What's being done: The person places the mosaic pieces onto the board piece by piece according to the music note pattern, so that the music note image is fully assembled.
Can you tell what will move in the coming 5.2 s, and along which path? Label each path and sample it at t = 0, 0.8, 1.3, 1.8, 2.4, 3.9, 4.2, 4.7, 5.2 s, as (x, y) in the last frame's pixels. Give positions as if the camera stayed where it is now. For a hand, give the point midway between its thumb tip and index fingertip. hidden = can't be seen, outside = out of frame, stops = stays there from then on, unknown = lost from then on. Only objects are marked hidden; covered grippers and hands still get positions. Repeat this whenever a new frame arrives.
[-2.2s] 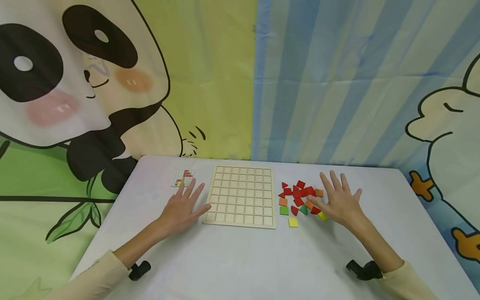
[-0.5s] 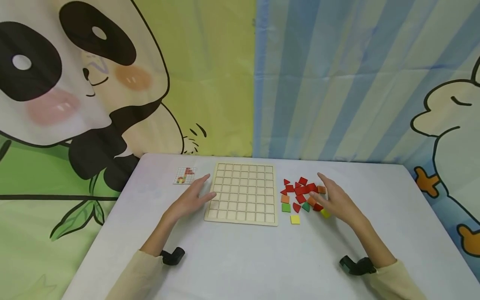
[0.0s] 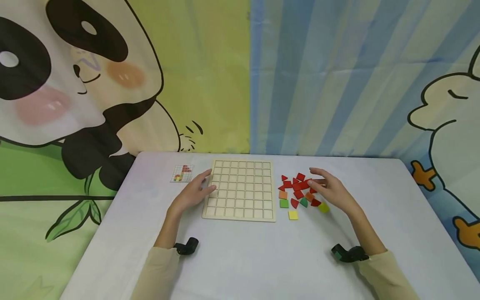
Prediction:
red square tile: (303, 186) (303, 186) (303, 186) (303, 186) (303, 186) (309, 192) (313, 191) (316, 189) (317, 192)
red square tile: (309, 183) (309, 183) (309, 183) (309, 183) (309, 183) (315, 185) (318, 183) (322, 183) (322, 183)
right hand: (308, 177) (305, 185) (305, 186) (307, 188) (302, 194) (311, 199) stops

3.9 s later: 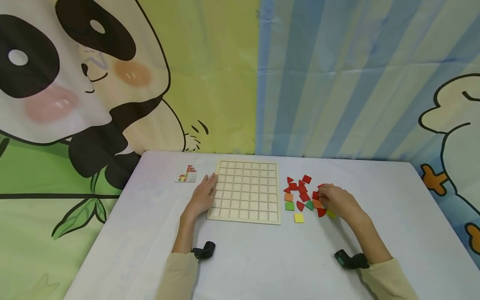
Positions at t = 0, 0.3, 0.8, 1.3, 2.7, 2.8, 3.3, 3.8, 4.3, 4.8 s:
red square tile: (316, 195) (319, 193) (323, 192) (324, 195) (250, 176) (247, 171) (247, 165) stops
right hand: (317, 202) (320, 200) (322, 202) (321, 202) (248, 177) (245, 172) stops

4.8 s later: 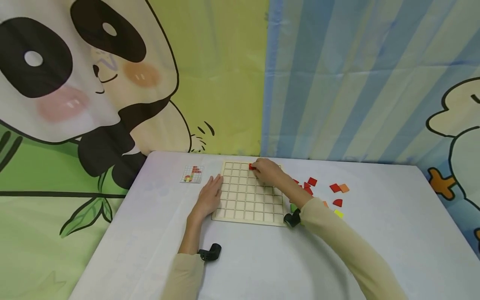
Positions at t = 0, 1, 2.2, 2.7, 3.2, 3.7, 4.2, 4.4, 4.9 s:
red square tile: (335, 188) (335, 188) (335, 188) (333, 186) (306, 177) (254, 176) (253, 174) stops
right hand: (251, 171) (317, 203) (335, 201) (333, 191) (305, 182) (251, 179) stops

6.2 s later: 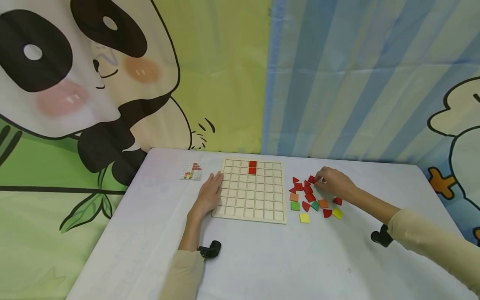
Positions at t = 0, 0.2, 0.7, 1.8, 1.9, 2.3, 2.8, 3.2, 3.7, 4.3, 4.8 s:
red square tile: (312, 179) (312, 179) (313, 178) (251, 180) stops
right hand: (314, 186) (312, 185) (311, 182) (248, 182) (249, 181) (248, 182) (248, 179) (248, 180) (251, 185) (295, 198) (324, 206)

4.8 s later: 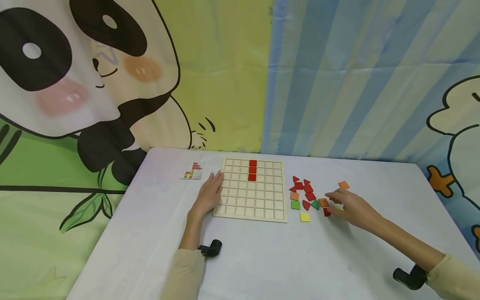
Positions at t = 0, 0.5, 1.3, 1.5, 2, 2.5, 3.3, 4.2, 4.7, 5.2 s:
orange square tile: (343, 185) (343, 185) (344, 185) (344, 184) (337, 174) (254, 188) (251, 184) stops
right hand: (325, 205) (344, 192) (341, 187) (341, 187) (329, 178) (252, 191) (248, 188) (284, 196) (318, 210) (325, 210)

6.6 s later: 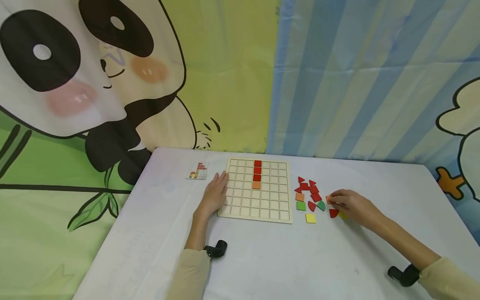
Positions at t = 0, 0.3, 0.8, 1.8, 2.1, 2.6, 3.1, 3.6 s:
light green square tile: (301, 206) (301, 206) (301, 206) (267, 205) (257, 198) (255, 194) stops
right hand: (330, 207) (329, 207) (301, 213) (266, 207) (254, 200) (253, 196) (253, 197) (269, 206)

